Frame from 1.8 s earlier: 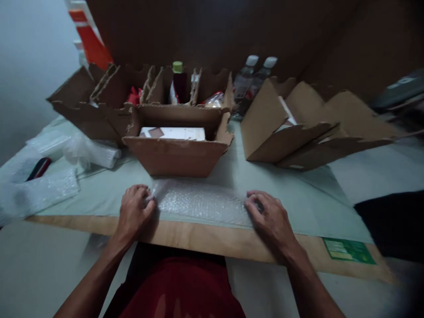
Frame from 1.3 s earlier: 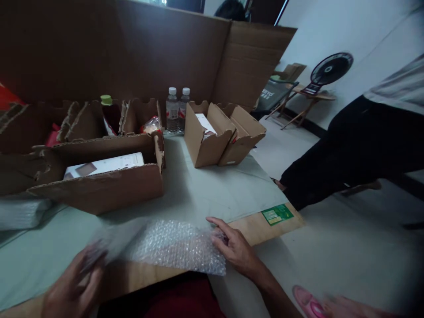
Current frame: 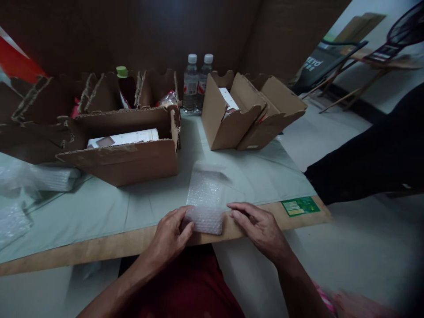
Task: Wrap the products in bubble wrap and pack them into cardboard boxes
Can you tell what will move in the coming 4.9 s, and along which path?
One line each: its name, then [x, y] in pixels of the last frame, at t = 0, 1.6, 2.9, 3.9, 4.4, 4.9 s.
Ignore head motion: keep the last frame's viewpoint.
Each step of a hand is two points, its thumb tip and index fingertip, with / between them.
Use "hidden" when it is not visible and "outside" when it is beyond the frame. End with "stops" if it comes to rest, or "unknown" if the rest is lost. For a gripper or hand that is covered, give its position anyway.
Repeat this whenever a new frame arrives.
long bubble wrap sheet: [205, 201] [202, 195] [203, 189] [194, 195] [183, 221] [206, 148]
left hand: [189, 221]/[195, 209] [182, 217]/[184, 202] [193, 218]/[197, 205] [182, 203]/[181, 192] [184, 228]/[183, 204] [152, 220]/[141, 190]

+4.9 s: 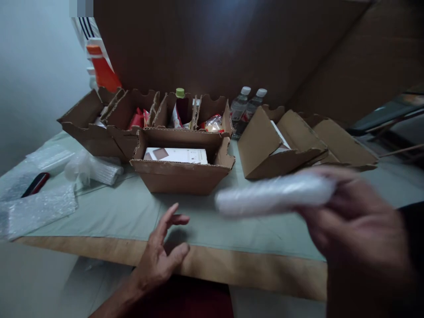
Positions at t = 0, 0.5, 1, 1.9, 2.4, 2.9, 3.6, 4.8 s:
long bubble wrap sheet: [275, 194] [219, 152] [212, 163] [198, 186] [256, 194] [255, 160] [254, 138] hidden
cardboard box holding a white carton: [182, 165] [182, 165] [182, 165] [148, 194] [216, 209] [231, 186] [248, 168] [239, 125]
cardboard box holding a red snack packet: [213, 117] [213, 117] [213, 117] [213, 117] [213, 117] [213, 117] [213, 117] [215, 150]
left hand: [184, 243]/[178, 208] [173, 230]/[178, 221] [171, 229]/[178, 223] [133, 229]/[113, 206] [184, 268]/[167, 228] [235, 293]/[234, 248] [250, 252]/[260, 220] [182, 244]/[189, 233]
right hand: [275, 192]/[281, 176] [226, 151]/[225, 137] [213, 157]/[214, 162] [192, 231]/[202, 202] [249, 221]/[262, 206] [273, 177]/[264, 163] unknown

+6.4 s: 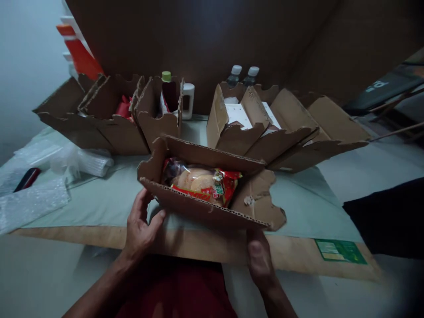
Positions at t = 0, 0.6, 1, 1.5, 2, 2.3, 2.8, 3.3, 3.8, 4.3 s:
cardboard box holding a red snack packet: [205, 187] [196, 162] [203, 150] [198, 149] stops
short bubble wrap sheet: [68, 160] [68, 160] [68, 160] [59, 162] [68, 198] [143, 218] [189, 201] [192, 204] [186, 201] [186, 201]
left hand: [163, 205]/[152, 185] [160, 189]/[158, 174] unknown
right hand: [243, 238]/[232, 214] [215, 194]/[219, 184] [218, 178]/[221, 174] [218, 204]/[218, 198] [182, 221]/[181, 201] [164, 230]/[147, 220] [209, 203]/[208, 202] [222, 211]/[222, 213] [212, 210]/[209, 200] [231, 197]/[230, 191]

